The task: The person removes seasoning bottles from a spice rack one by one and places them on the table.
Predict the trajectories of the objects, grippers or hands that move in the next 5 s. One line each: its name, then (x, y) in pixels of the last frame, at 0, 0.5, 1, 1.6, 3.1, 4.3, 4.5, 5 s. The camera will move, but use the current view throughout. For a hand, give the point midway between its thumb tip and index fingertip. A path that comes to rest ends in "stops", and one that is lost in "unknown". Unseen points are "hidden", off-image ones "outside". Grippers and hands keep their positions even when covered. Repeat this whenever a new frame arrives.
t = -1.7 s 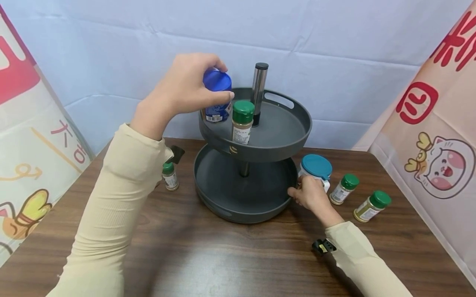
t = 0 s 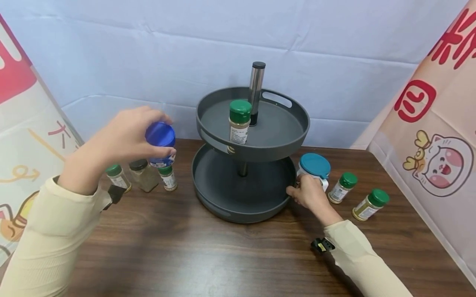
blue-lidded jar with blue label: (161, 145) (150, 170) (136, 183) (129, 189) (120, 201) (122, 206) stops
left hand: (179, 139) (165, 164) (148, 178) (138, 183) (132, 194) (152, 165) (167, 159) (193, 143)

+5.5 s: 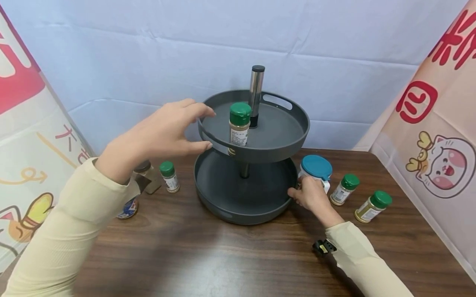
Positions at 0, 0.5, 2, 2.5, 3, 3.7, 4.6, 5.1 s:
green-capped spice bottle with white label: (239, 125) (239, 125) (234, 116) (228, 107) (204, 117) (175, 145) (157, 173) (152, 187)
left hand: (218, 132) (241, 120) (252, 109) (243, 97) (220, 104) (190, 139) (167, 170) (163, 185)

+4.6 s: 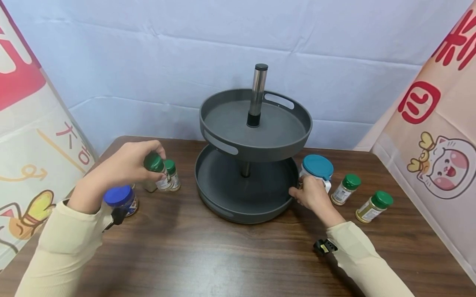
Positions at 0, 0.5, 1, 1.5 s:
green-capped spice bottle with white label: (158, 172) (153, 186) (153, 193) (152, 194)
left hand: (169, 169) (165, 183) (163, 191) (163, 192)

